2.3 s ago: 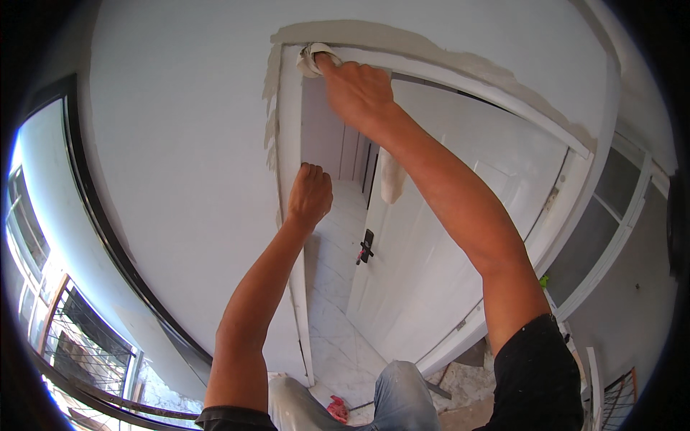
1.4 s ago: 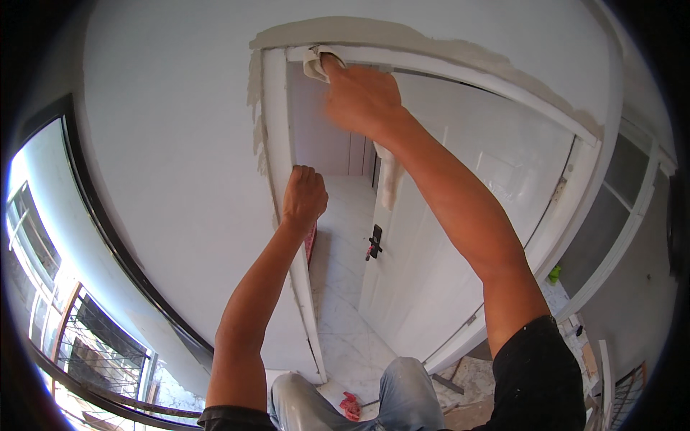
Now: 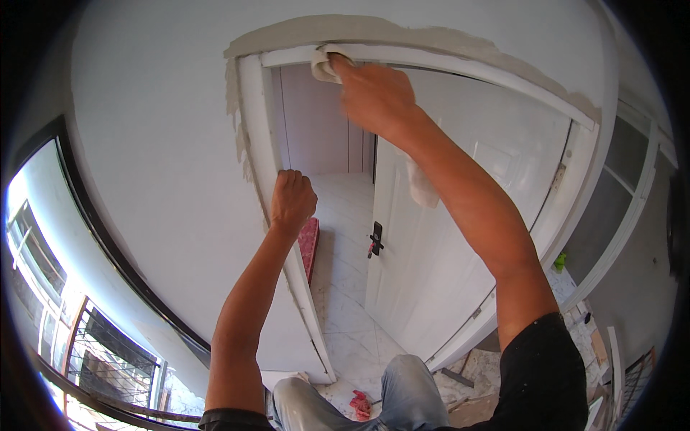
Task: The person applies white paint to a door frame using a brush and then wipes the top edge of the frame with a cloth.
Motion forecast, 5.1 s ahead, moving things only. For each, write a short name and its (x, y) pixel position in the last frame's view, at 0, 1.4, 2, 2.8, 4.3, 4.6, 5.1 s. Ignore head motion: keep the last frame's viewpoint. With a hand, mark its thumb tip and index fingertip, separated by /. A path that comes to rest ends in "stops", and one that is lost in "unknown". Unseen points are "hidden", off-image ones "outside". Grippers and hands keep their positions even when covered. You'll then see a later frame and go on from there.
beige cloth rag: (330, 65) (432, 151) (456, 152) (392, 138) (453, 174) (457, 157) (420, 148)
right hand: (354, 91)/(339, 65) (378, 93)/(351, 60) (406, 94)/(379, 56) (358, 88)/(330, 52) (393, 98)/(374, 60) (421, 102)/(410, 66) (396, 93)/(373, 54)

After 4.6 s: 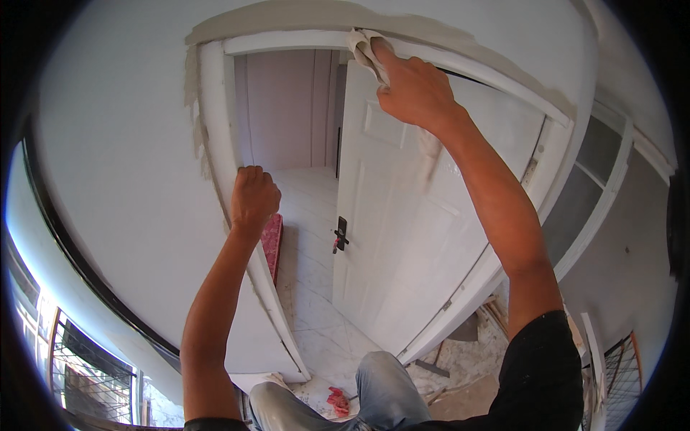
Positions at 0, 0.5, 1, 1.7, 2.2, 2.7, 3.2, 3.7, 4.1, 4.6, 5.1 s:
beige cloth rag: (427, 151) (388, 142) (331, 140) (367, 55) (475, 176) (471, 168) (460, 161) (501, 155) (476, 190) (459, 244) (446, 242)
left hand: (268, 186)/(261, 190) (268, 187)/(260, 191) (269, 187)/(260, 190) (266, 187)/(254, 184) (266, 189)/(256, 185) (264, 188)/(254, 188) (262, 187)/(251, 188) (272, 188)/(259, 188) (273, 194)/(264, 186) (439, 203)/(433, 177) (433, 185)/(420, 180)
right hand: (391, 94)/(381, 56) (365, 84)/(343, 43) (298, 83)/(275, 49) (394, 91)/(379, 50) (442, 102)/(433, 63) (449, 102)/(443, 61) (444, 104)/(439, 63) (491, 134)/(503, 119) (505, 142)/(485, 138) (448, 203)/(443, 197) (443, 226)/(446, 224)

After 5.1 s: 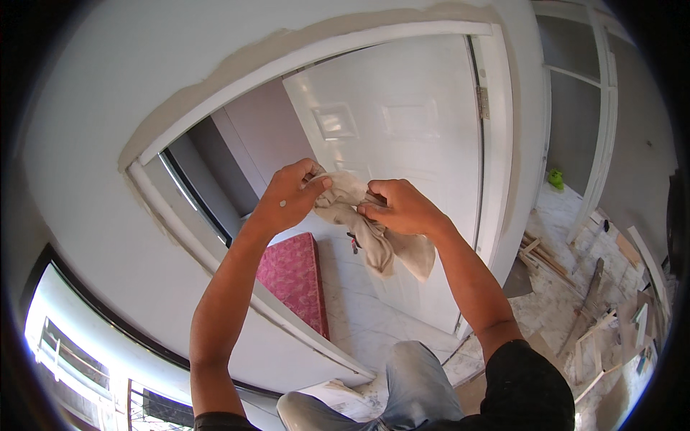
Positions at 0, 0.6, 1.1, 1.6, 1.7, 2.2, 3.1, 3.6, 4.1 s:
beige cloth rag: (372, 226) (393, 176) (415, 133) (401, 134) (397, 136) (403, 139) (390, 136) (349, 133) (375, 131)
left hand: (327, 182)/(320, 180) (270, 202)/(255, 190) (225, 233)/(215, 227) (227, 230)/(217, 224) stops
right hand: (364, 212)/(374, 207) (388, 101)/(394, 88) (394, 54)/(393, 32) (371, 57)/(375, 36) (370, 58)/(373, 37) (375, 57)/(378, 33) (364, 59)/(365, 36) (314, 78)/(311, 58) (342, 64)/(330, 44)

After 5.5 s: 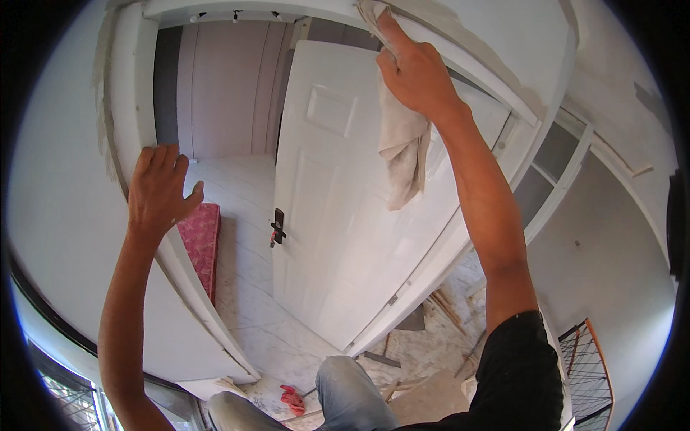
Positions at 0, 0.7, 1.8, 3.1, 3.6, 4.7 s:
beige cloth rag: (401, 135) (412, 150) (451, 162) (495, 173) (501, 175) (494, 167)
left hand: (193, 185)/(177, 166) (189, 184)/(175, 163) (182, 183)/(170, 164) (165, 184)/(154, 166) stops
right hand: (390, 54)/(387, 16) (416, 66)/(411, 27) (462, 94)/(467, 67) (519, 128)/(526, 115) (524, 134)/(532, 123) (521, 128)/(528, 115)

